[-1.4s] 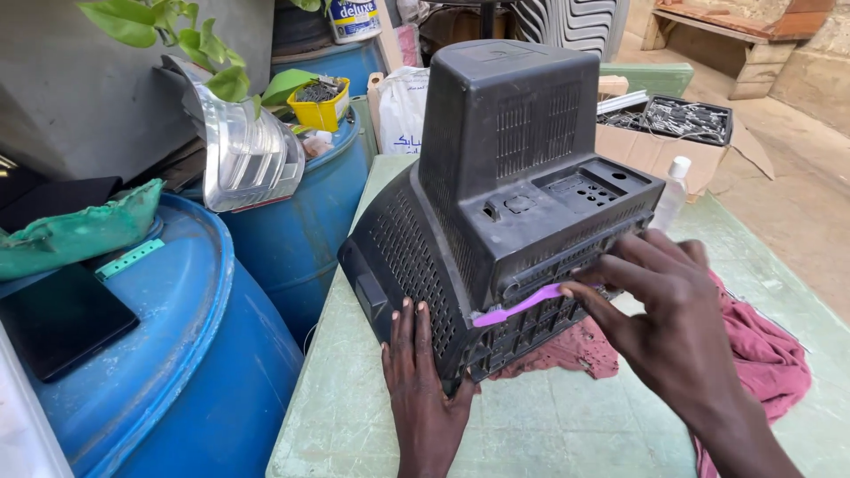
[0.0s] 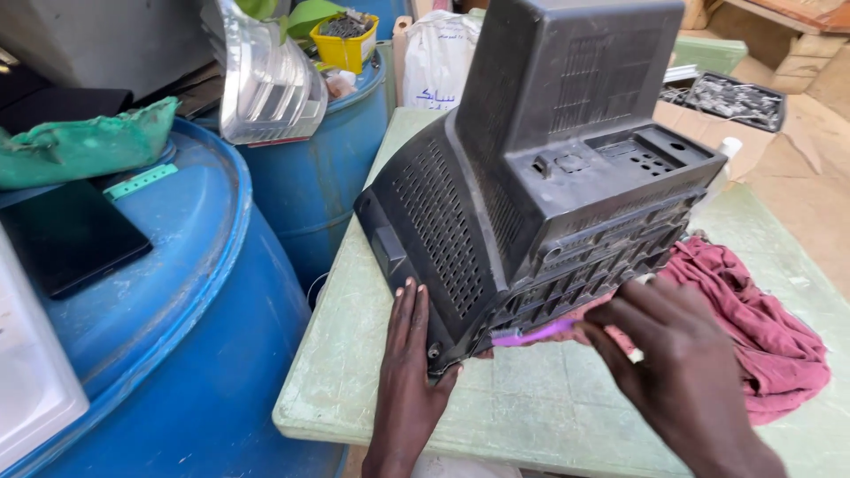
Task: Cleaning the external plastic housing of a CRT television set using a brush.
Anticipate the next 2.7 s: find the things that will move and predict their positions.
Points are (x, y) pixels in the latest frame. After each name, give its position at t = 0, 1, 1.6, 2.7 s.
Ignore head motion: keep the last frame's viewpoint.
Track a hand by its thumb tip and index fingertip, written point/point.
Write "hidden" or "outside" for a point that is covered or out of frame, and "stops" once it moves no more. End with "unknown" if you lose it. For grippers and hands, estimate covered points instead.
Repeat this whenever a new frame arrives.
purple toothbrush: (547, 331) (527, 375) (680, 322) (676, 262)
left hand: (459, 372)/(420, 283) (453, 366)/(416, 281) (447, 364)/(404, 297) (395, 327)/(391, 301)
right hand: (591, 333)/(602, 319) (563, 410)/(553, 391) (701, 353)/(676, 335) (669, 303)/(669, 279)

